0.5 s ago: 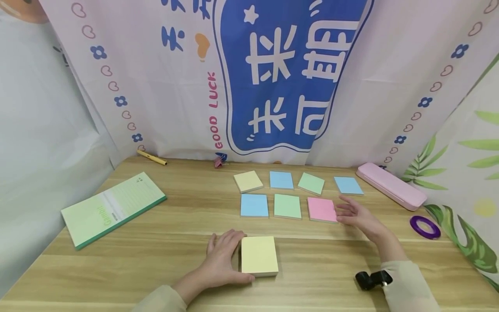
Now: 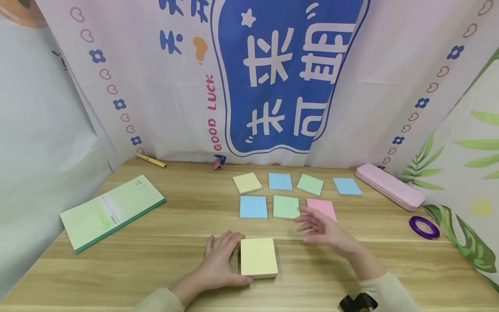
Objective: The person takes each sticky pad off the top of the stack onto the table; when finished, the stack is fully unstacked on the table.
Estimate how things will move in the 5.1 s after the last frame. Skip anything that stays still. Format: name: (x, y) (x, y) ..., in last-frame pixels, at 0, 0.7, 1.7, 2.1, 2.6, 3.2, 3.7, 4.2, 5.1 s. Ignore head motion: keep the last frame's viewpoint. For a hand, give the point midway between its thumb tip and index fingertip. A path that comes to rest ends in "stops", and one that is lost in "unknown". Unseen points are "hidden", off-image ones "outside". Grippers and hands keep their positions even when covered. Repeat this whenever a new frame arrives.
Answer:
yellow sticky pad: (258, 256) (258, 256) (287, 243) (327, 219) (356, 212) stops
right hand: (295, 222) (261, 253) (289, 239) (329, 219) (359, 213) (360, 212) (365, 205) (322, 202) (259, 253)

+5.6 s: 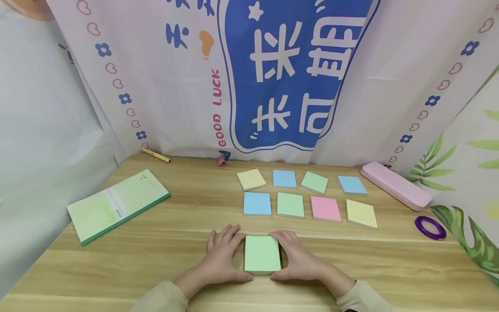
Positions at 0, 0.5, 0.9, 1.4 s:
green sticky pad: (263, 253) (286, 247) (308, 247) (318, 247)
right hand: (262, 254) (285, 245) (307, 245) (318, 245)

